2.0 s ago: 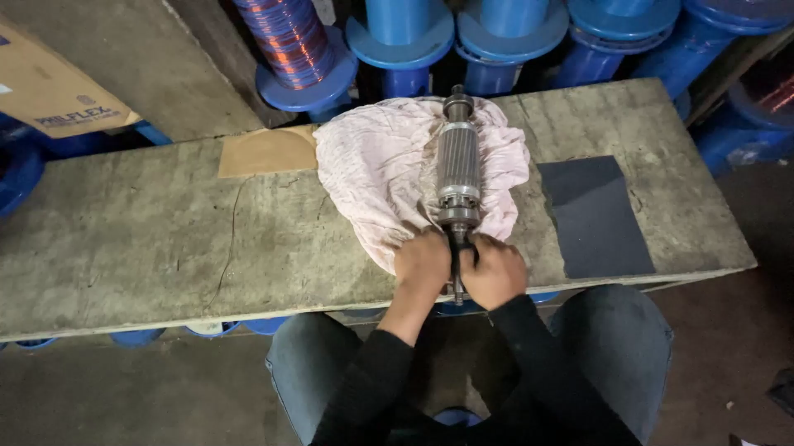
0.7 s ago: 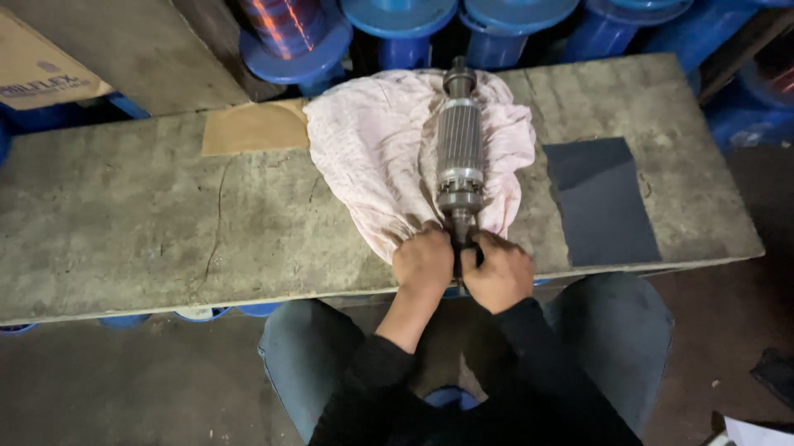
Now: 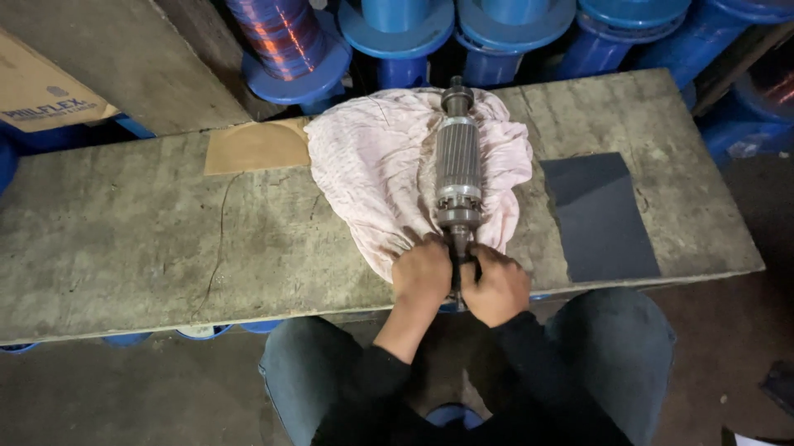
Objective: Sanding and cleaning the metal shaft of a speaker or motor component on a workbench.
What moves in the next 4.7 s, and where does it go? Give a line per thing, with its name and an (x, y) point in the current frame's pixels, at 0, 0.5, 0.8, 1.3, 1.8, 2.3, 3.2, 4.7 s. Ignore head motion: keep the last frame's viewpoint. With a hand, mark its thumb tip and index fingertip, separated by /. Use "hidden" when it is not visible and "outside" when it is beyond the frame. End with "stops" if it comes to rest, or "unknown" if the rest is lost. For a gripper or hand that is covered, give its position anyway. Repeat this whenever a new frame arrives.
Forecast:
small folded piece of dark sandpaper: (462, 266) (463, 273) (462, 258) (461, 269) (461, 270) (462, 254) (462, 273) (550, 274)
left hand: (440, 249)/(434, 259) (440, 255)/(431, 261) (434, 241)/(432, 248) (434, 250)/(433, 254) (434, 257)/(430, 260) (434, 246)/(434, 255) (436, 257)/(434, 269) (449, 275)/(455, 286)
right hand: (472, 264)/(472, 255) (470, 270)/(470, 257) (470, 255)/(470, 249) (471, 266)/(472, 254) (470, 267)/(470, 257) (470, 254)/(471, 245) (472, 271)/(469, 256) (560, 261)/(539, 252)

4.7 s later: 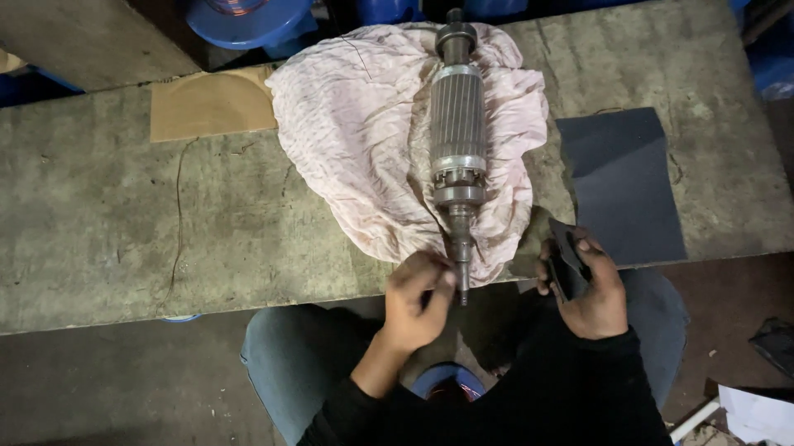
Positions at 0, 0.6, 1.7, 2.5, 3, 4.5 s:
small folded piece of dark sandpaper: (567, 260) (564, 262) (556, 264) (469, 232) (467, 219) (470, 238)
left hand: (450, 272)/(457, 283) (457, 216)/(474, 235) (487, 241)/(458, 211) (456, 196)/(456, 208) (448, 194)/(445, 217) (450, 216)/(429, 186)
right hand: (581, 247)/(554, 233) (575, 246)/(550, 233) (564, 280)/(556, 249) (478, 202)/(477, 213) (477, 195)/(487, 214) (478, 214)/(489, 227)

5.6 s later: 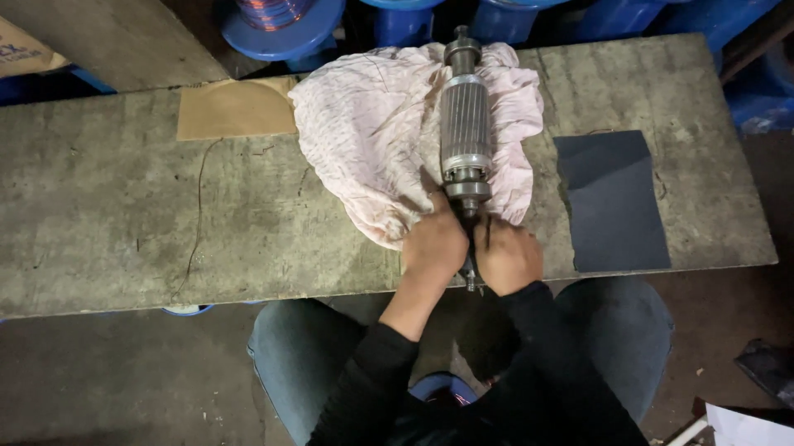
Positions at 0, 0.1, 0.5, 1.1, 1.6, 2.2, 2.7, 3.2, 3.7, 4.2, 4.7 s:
small folded piece of dark sandpaper: (471, 248) (470, 236) (471, 248) (472, 248) (472, 249) (473, 249) (469, 238) (470, 229) (470, 228) (471, 228) (473, 241)
left hand: (460, 226)/(430, 187) (453, 211)/(434, 188) (457, 223)/(445, 212) (454, 224)/(435, 190) (452, 225)/(435, 191) (454, 223)/(437, 194) (451, 215)/(434, 183) (449, 211)/(435, 181) (451, 203)/(429, 171) (453, 203)/(430, 170) (456, 212)/(434, 180)
right hand: (481, 223)/(488, 242) (480, 211)/(489, 230) (487, 220)/(489, 243) (488, 225)/(493, 242) (488, 223)/(494, 244) (491, 225)/(494, 246) (483, 216)/(491, 236) (489, 206)/(493, 227) (486, 205)/(491, 225) (485, 203)/(491, 227) (487, 213)/(493, 236)

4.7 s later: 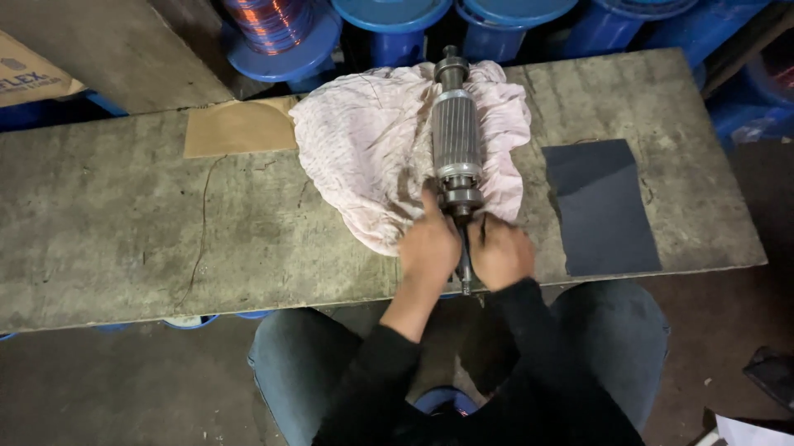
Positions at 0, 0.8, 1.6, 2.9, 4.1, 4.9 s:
small folded piece of dark sandpaper: (465, 247) (462, 238) (466, 265) (464, 235) (493, 301) (525, 286)
left hand: (447, 218)/(425, 189) (446, 215)/(426, 188) (447, 237)/(428, 199) (445, 210)/(426, 172) (451, 279)/(475, 249) (463, 219)/(458, 221)
right hand: (478, 219)/(484, 242) (479, 213)/(484, 234) (478, 239)/(487, 258) (476, 206)/(483, 229) (519, 263)/(521, 295) (539, 260)/(546, 294)

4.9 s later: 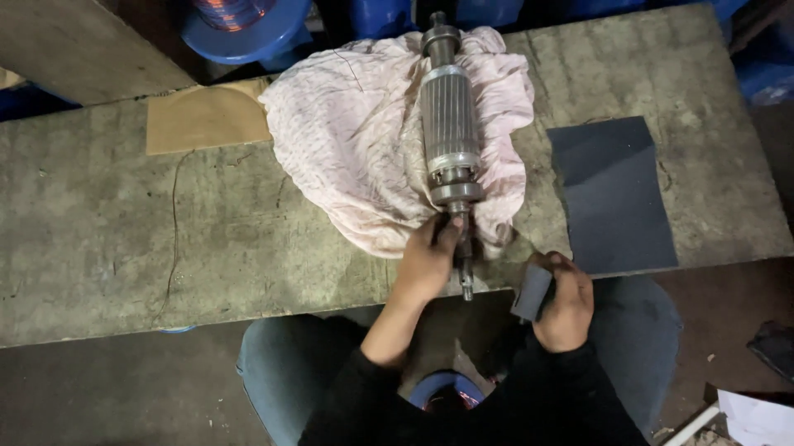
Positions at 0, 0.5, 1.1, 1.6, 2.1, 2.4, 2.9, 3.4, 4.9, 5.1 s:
metal motor rotor with shaft: (452, 141) (449, 143) (479, 137) (444, 144) stops
small folded piece of dark sandpaper: (532, 291) (534, 287) (562, 288) (562, 288) (566, 260) (555, 259) (460, 288) (459, 305) (453, 304) (452, 288)
left hand: (462, 218)/(456, 217) (464, 234)/(473, 230) (505, 229)/(501, 222) (442, 232)/(468, 237) (412, 242)/(470, 228) (407, 234)/(476, 222) (418, 233)/(475, 221) (414, 234)/(480, 222) (416, 232)/(486, 225) (418, 234)/(478, 221)
right hand: (548, 263)/(555, 301) (551, 269)/(561, 303) (577, 257)/(573, 293) (608, 264)/(575, 289) (568, 267)/(588, 267) (542, 269)/(563, 266) (463, 304)/(449, 279) (466, 319)/(448, 295) (458, 320)/(442, 292) (458, 304)/(441, 278)

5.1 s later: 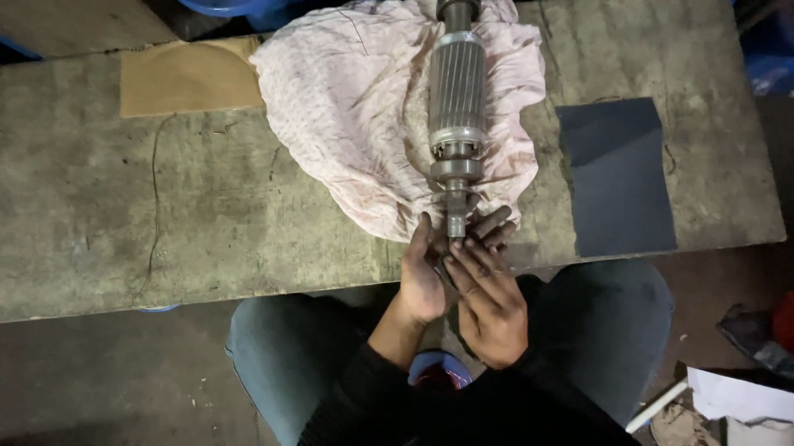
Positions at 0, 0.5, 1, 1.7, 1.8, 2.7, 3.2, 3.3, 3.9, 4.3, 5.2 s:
metal motor rotor with shaft: (457, 116) (460, 116) (455, 117) (460, 117) (459, 118) (463, 114) (467, 114) (466, 114) (495, 111) (528, 103) (540, 97)
small folded piece of dark sandpaper: (458, 270) (461, 282) (479, 280) (492, 281) (491, 276) (499, 261) (479, 272) (478, 275) (565, 281) (595, 262) (521, 261)
left hand: (423, 213)/(485, 202) (426, 214)/(505, 212) (426, 213)/(490, 203) (436, 214)/(491, 200) (435, 215)/(488, 206) (461, 210)/(484, 201) (463, 215)/(497, 206) (464, 216)/(493, 207) (546, 212)/(532, 217) (569, 181)/(555, 190) (527, 168)/(536, 176)
right hand: (464, 286)/(447, 260) (470, 301)/(452, 272) (475, 293)/(479, 261) (492, 283)/(492, 260) (493, 276)/(493, 262) (499, 246)/(498, 241) (468, 277)/(474, 247) (471, 289)/(476, 259) (557, 286)/(565, 264) (587, 269)/(594, 256) (512, 268)/(518, 249)

